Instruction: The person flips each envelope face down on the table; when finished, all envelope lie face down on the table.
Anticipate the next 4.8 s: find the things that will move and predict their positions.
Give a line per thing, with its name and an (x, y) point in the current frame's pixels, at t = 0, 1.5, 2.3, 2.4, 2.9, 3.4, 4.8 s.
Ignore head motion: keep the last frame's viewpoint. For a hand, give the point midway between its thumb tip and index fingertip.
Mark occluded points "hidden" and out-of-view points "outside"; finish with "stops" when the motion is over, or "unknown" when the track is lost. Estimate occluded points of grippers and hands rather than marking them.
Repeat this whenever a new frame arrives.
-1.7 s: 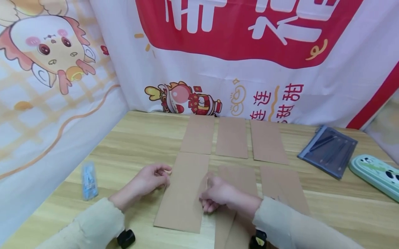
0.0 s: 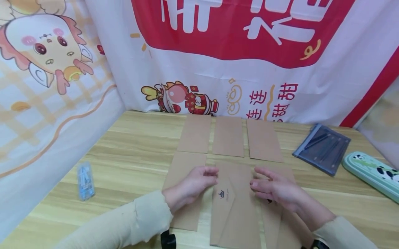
brown kraft envelope: (235, 203) (214, 189) (215, 189) (215, 189) (217, 187) (224, 184) (226, 179)
left hand: (216, 175) (217, 152) (218, 152) (218, 151) (215, 151) (216, 152) (205, 167)
right hand: (251, 176) (216, 170) (214, 164) (212, 165) (210, 167) (229, 164) (241, 172)

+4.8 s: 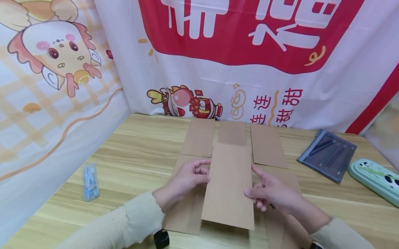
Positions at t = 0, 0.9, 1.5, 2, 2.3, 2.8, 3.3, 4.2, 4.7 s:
brown kraft envelope: (229, 183) (230, 194) (230, 197) stops
brown kraft envelope: (287, 210) (287, 210) (287, 210) (287, 210) (287, 210) (287, 210) (287, 210) (279, 206) (264, 199)
left hand: (208, 170) (210, 186) (208, 184) (219, 179) (233, 168) (254, 176) (262, 187) (256, 179) (244, 170)
right hand: (245, 176) (244, 189) (244, 191) (259, 175) (292, 166) (311, 182) (313, 190) (299, 183) (282, 179)

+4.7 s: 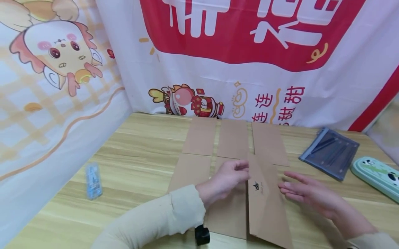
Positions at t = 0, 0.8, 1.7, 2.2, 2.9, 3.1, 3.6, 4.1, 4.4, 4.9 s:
brown kraft envelope: (267, 198) (263, 194) (274, 192) (277, 192) (276, 191) (275, 191) (282, 189) (275, 171) (276, 170) (279, 171)
left hand: (246, 169) (250, 162) (276, 169) (277, 168) (269, 168) (268, 166) (274, 165) (257, 153) (245, 151) (249, 154)
right hand: (284, 178) (271, 176) (274, 176) (277, 170) (269, 174) (269, 174) (279, 173) (291, 165) (296, 163) (298, 164)

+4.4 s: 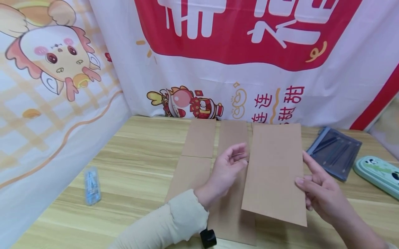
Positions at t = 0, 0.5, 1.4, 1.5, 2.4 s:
brown kraft envelope: (276, 172) (278, 172) (288, 195) (289, 197) (287, 205)
left hand: (244, 152) (248, 155) (257, 174) (258, 177) (258, 189)
right hand: (296, 164) (298, 166) (298, 180) (299, 185) (296, 195)

